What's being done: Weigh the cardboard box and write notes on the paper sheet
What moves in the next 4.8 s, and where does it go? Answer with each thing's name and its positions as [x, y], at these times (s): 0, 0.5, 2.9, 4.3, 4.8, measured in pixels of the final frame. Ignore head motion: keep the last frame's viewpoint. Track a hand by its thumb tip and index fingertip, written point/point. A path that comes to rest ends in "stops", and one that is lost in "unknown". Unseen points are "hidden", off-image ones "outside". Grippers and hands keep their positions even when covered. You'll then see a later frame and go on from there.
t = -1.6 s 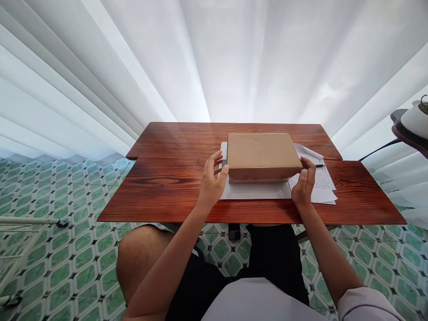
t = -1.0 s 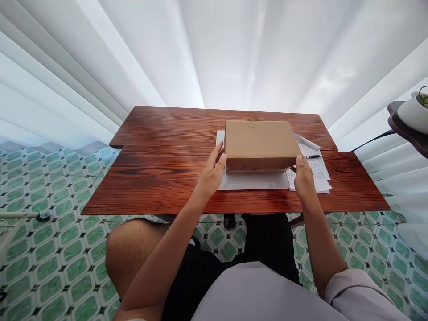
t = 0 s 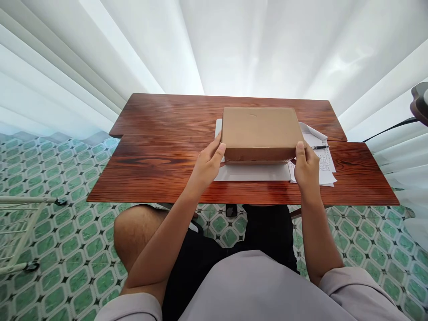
brown cardboard box: [261, 134] [263, 134] [162, 130] [166, 139] [169, 139]
left hand: [225, 143]/[226, 130] [225, 144]/[228, 129] [98, 143]/[114, 124] [129, 142]/[131, 150] [119, 136]/[112, 117]
right hand: [301, 142]/[290, 141] [304, 143]/[294, 139] [196, 138]/[198, 134] [188, 150]/[193, 143] [219, 161]/[220, 144]

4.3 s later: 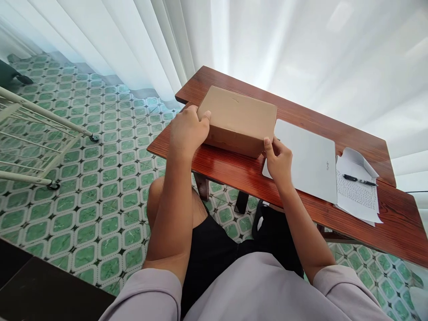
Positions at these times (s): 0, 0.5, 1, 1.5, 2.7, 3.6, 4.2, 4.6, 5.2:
black pen: [359, 180] [359, 180] [359, 180] [359, 180] [372, 207] [352, 200] [360, 204] [371, 206] [359, 202]
left hand: [213, 111]/[205, 119] [246, 105]/[243, 85] [327, 192]/[346, 188] [362, 238]/[369, 233] [345, 232]/[357, 225] [344, 227]/[347, 224] [343, 227]/[349, 223] stops
right hand: [266, 138]/[262, 133] [290, 160]/[293, 144] [379, 178]/[372, 167] [369, 184]/[368, 173] [373, 186]/[373, 187] [341, 185]/[343, 196] [348, 186]/[348, 196] [355, 189]/[351, 196] [346, 187]/[344, 194]

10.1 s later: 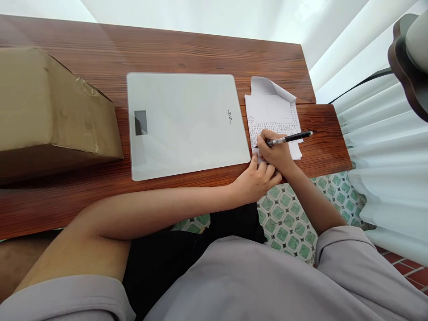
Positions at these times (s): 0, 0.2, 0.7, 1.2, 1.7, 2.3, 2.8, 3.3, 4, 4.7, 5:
brown cardboard box: [49, 111] [49, 111] [49, 111] [49, 111] [49, 111] [49, 111] [49, 111] [49, 111] [12, 124] [17, 121] [12, 121]
black pen: [284, 140] [286, 139] [315, 140] [273, 117] stops
left hand: [267, 180]/[275, 171] [267, 181]/[275, 172] [268, 181]/[278, 170] [268, 183]/[278, 170] [266, 187]/[277, 172] [193, 180]/[200, 161] unknown
right hand: [258, 137]/[265, 147] [259, 136]/[267, 147] [295, 117]/[292, 129] [287, 123]/[290, 111] [288, 123]/[287, 113] [287, 125]/[280, 130] [280, 133]/[275, 135] [261, 123]/[253, 125] [9, 131]/[93, 97] [19, 133]/[64, 102] [13, 131]/[57, 100]

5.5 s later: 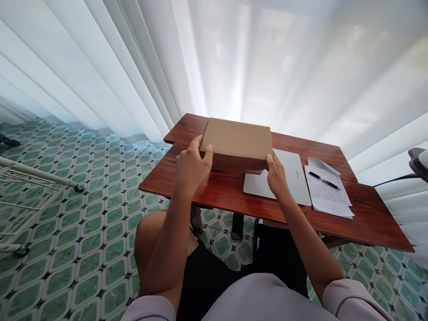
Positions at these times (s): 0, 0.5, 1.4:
brown cardboard box: [237, 144] [277, 148] [291, 160]
left hand: [209, 146]/[202, 136] [244, 149]/[245, 141] [265, 160]/[264, 154]
right hand: [269, 154]/[265, 143] [315, 161]/[302, 152] [328, 171]/[312, 167]

